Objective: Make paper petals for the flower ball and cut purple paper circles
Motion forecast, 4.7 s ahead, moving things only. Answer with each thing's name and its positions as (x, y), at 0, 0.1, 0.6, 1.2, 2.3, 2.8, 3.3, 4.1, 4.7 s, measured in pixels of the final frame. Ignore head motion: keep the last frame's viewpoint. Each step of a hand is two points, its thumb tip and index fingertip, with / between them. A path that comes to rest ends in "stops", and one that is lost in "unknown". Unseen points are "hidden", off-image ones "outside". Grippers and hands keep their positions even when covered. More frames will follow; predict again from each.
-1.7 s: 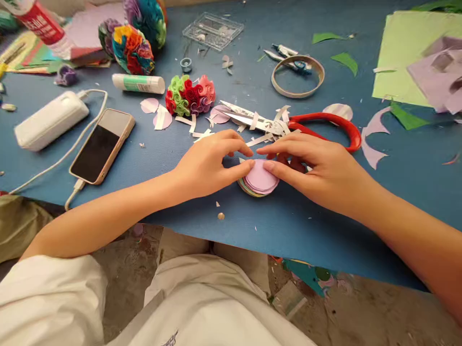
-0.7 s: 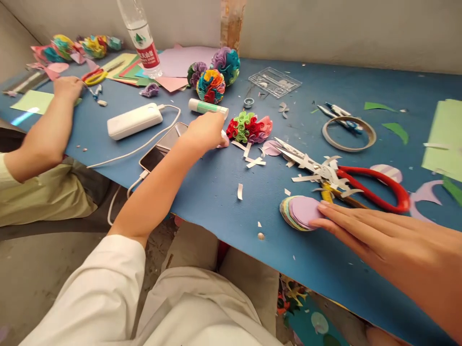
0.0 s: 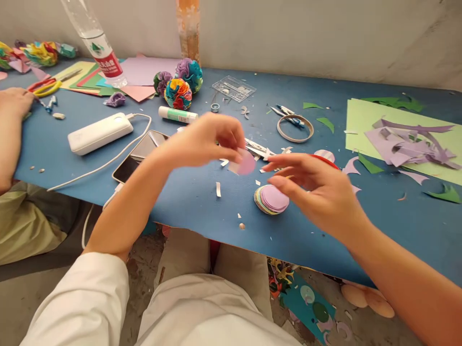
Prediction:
purple paper circle with tape strip: (243, 162) (257, 180) (280, 180) (277, 184) (296, 153) (278, 172) (280, 171) (277, 170) (279, 174)
white tape backing strip: hidden hidden hidden hidden (290, 149) (264, 170) hidden hidden hidden
left hand: (236, 157)/(235, 151) (260, 170)/(262, 168) (278, 173)/(279, 176) (276, 178)/(275, 186) (237, 149)/(235, 154) (271, 163)/(271, 165) (281, 173)/(276, 171) (278, 179)/(281, 180) (277, 180)/(283, 181)
right hand: (269, 175)/(267, 166) (263, 179)/(263, 175) (280, 175)/(276, 173) (279, 181)/(267, 182) (307, 154)/(306, 155) (285, 166)/(281, 163) (285, 176)/(282, 179) (283, 174)/(274, 180) (283, 176)/(275, 182)

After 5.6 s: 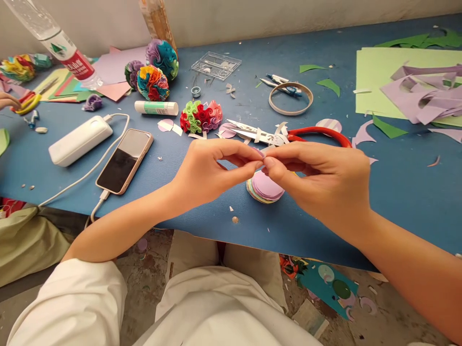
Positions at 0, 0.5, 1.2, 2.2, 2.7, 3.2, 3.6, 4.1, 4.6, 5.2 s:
purple paper circle with tape strip: (261, 157) (260, 152) (254, 116) (261, 134) (276, 147) (282, 170) (286, 162) (276, 162) (273, 169) (271, 183)
white tape backing strip: hidden (267, 159) (312, 129) hidden hidden hidden hidden hidden hidden hidden
left hand: (261, 164)/(266, 165) (263, 161)/(263, 164) (243, 113)/(234, 123) (257, 133)/(248, 137) (258, 152)/(263, 152) (262, 165)/(269, 168) (272, 153)/(259, 157) (279, 162)/(248, 159) (264, 172)/(251, 162) (267, 179)/(257, 173)
right hand: (267, 158)/(257, 163) (268, 156)/(272, 163) (303, 116)/(319, 116) (309, 124)/(293, 108) (284, 142)/(282, 143) (298, 182)/(287, 193) (290, 177)/(274, 191) (272, 173)/(274, 196) (273, 159)/(284, 162) (265, 176)/(283, 180)

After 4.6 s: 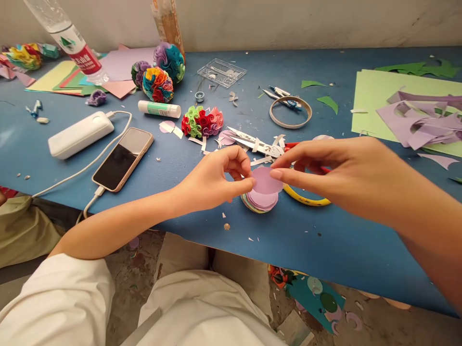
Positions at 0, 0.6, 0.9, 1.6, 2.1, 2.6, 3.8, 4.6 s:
purple paper circle with tape strip: (266, 180) (265, 192) (265, 195) (266, 194) (265, 194) (265, 195) (261, 194) (261, 194)
left hand: (257, 182)/(246, 172) (260, 189)/(251, 183) (253, 192)/(258, 193) (262, 218)/(272, 203) (265, 209)/(273, 205) (264, 208)/(264, 206) (262, 214)/(256, 207) (264, 216)/(250, 214)
right hand: (266, 171)/(277, 174) (258, 186)/(276, 191) (258, 187)/(273, 191) (276, 187)/(277, 184) (274, 196)/(272, 199) (272, 198)/(267, 189) (264, 181)/(256, 177) (281, 205)/(255, 181)

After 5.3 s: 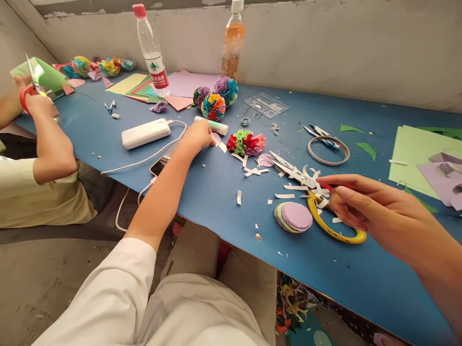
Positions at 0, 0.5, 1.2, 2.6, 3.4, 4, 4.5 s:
purple paper circle with tape strip: (215, 139) (290, 187) (308, 197) (304, 202) (302, 203) (304, 200) (304, 199)
left hand: (214, 144)/(212, 140) (290, 177)/(295, 171) (311, 201)/(306, 200) (305, 207)/(307, 212) (302, 202)/(306, 207) (304, 204)/(311, 209) (307, 205)/(309, 211)
right hand: (332, 183)/(316, 183) (303, 196)/(301, 191) (316, 202)/(309, 204) (311, 203)/(300, 205) stops

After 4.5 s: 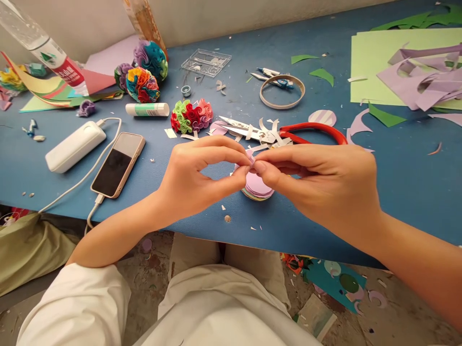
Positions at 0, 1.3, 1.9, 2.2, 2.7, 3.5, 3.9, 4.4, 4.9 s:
purple paper circle with tape strip: (249, 160) (249, 158) (249, 158) (252, 160) (250, 163) (256, 157) (253, 163) (253, 169) (254, 168)
left hand: (250, 165)/(254, 172) (247, 164)/(251, 167) (246, 162)/(251, 164) (249, 152)/(242, 160) (248, 151)/(247, 151) (248, 150)/(248, 148) (252, 159)/(255, 159) (250, 161)/(256, 167) (254, 159)/(256, 157)
right hand: (257, 160)/(248, 168) (258, 158)/(249, 166) (256, 159)/(246, 164) (256, 155)/(253, 143) (256, 161)/(254, 167) (267, 151)/(263, 158) (258, 161)/(253, 166) (255, 162)/(249, 170) (257, 163)/(255, 168)

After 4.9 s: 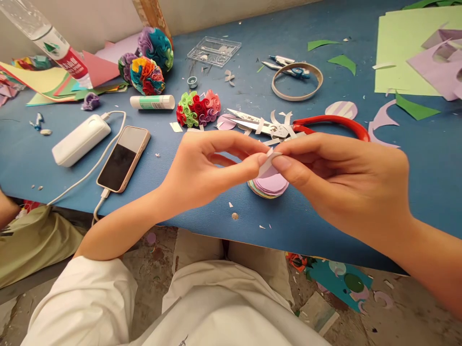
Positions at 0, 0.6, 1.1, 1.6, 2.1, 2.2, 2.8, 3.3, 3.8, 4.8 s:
left hand: (269, 154)/(271, 152) (270, 146)/(272, 150) (270, 151)/(272, 143) (267, 154)/(268, 154) (266, 157)/(269, 164) (266, 156)/(270, 164) (273, 155)/(269, 160) (267, 154)/(265, 162) (271, 152)/(262, 160) (269, 154)/(271, 159)
right hand: (272, 158)/(269, 164) (263, 169)/(262, 171) (266, 162)/(259, 166) (272, 156)/(270, 163) (272, 162)/(262, 171) (272, 162)/(262, 168) (272, 157)/(266, 165) (269, 158)/(261, 164) (272, 160)/(267, 165) (266, 160)/(267, 159)

